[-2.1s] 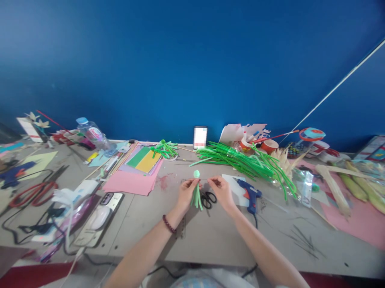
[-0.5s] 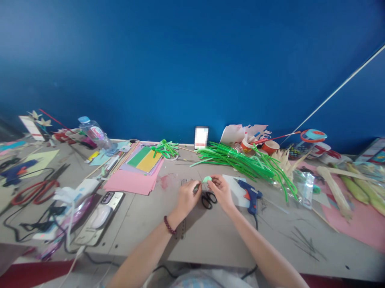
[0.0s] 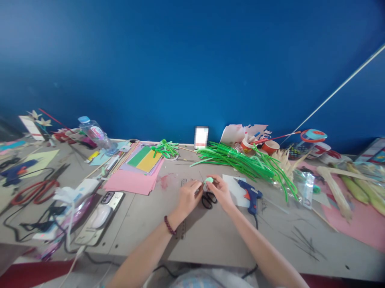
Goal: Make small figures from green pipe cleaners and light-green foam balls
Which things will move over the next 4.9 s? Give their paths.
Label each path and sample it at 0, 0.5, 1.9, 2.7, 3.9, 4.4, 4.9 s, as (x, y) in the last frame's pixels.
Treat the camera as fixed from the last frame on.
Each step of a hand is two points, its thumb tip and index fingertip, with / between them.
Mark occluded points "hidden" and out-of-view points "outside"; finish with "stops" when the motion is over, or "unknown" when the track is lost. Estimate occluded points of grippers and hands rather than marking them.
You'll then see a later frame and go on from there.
left hand: (201, 188)/(203, 190) (202, 187)/(204, 185) (201, 185)/(203, 182) (202, 185)/(203, 183) (201, 185)/(203, 188) (203, 182)/(203, 184) (204, 183)/(202, 184)
right hand: (207, 182)/(207, 177) (206, 184)/(207, 179) (208, 182)/(207, 176) (206, 183)/(206, 176) (205, 183)/(207, 186) stops

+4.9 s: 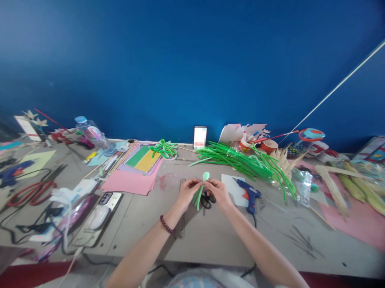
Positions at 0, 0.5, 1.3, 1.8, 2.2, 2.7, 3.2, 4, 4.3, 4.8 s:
left hand: (203, 183)/(201, 184) (203, 184)/(201, 185) (201, 185)/(201, 188) (191, 179)/(191, 179) (194, 179)/(194, 188) (203, 183)/(202, 185) (202, 185)/(201, 186) (202, 185)/(203, 187) (202, 187)/(203, 187) (183, 173)/(183, 172)

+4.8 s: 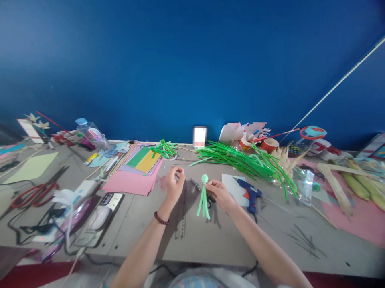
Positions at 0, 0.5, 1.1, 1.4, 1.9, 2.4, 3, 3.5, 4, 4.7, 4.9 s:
green pipe-cleaner figure with foam ball head: (204, 193) (201, 187) (198, 186) (195, 185) stops
left hand: (183, 173)/(183, 172) (188, 179)/(189, 183) (203, 183)/(202, 183) (199, 179)/(199, 181) stops
right hand: (205, 185)/(208, 188) (205, 181)/(204, 183) (205, 182)/(202, 181) (207, 179)/(206, 180) (208, 179)/(208, 180) (208, 179)/(208, 180) (208, 179)/(208, 180) (209, 178)/(209, 179) (221, 172)/(219, 172) (257, 190)/(259, 196) (248, 198)/(257, 212)

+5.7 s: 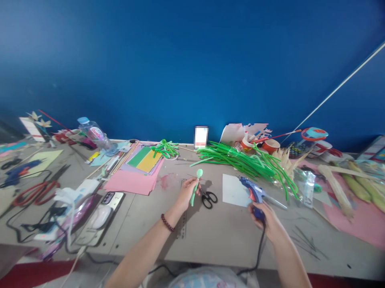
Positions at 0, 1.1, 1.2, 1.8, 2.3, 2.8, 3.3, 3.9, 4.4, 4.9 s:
blue hot glue gun: (254, 194) (233, 189) (231, 189) (225, 192) (225, 192) (225, 193) (224, 193) (221, 195) stops
right hand: (251, 202)/(252, 205) (227, 191)/(222, 193) (224, 193)/(220, 195) (218, 195)/(220, 213) (219, 195)/(220, 213) (219, 195)/(220, 213) (219, 195)/(222, 214) (217, 199)/(216, 202) (217, 199)/(215, 200) (215, 199)/(213, 204)

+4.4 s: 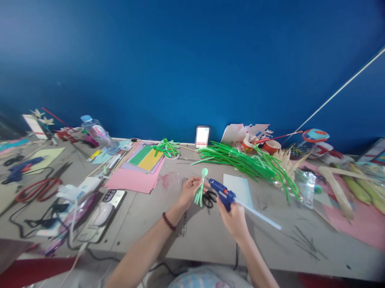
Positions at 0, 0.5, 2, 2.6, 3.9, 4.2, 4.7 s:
blue hot glue gun: (224, 194) (222, 194) (260, 195) (250, 193) stops
left hand: (205, 180)/(203, 182) (204, 179)/(203, 182) (199, 176)/(197, 178) stops
right hand: (218, 199)/(216, 199) (216, 198)/(214, 203) (254, 196)/(252, 206) (248, 194)/(254, 209) (219, 182)/(216, 181) (220, 180)/(219, 183) (215, 181)/(214, 183)

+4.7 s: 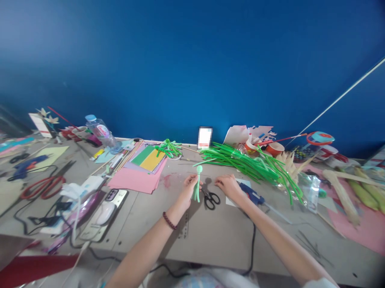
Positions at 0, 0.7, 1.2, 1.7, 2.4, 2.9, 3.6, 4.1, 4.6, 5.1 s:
green pipe-cleaner figure with foam ball head: (198, 182) (199, 182) (200, 183) (202, 185) (205, 188) (204, 189) (209, 186) stops
left hand: (200, 176)/(198, 178) (201, 177)/(199, 179) (201, 178)/(200, 179) (204, 180)/(203, 181) (208, 183)/(205, 183) (209, 184)/(208, 186) (209, 188)/(210, 187) stops
right hand: (217, 182)/(215, 185) (236, 186)/(230, 187) (238, 183)/(231, 181) (211, 186)/(211, 183) (216, 183)/(217, 188) (220, 181)/(217, 181) (217, 185)/(216, 181) stops

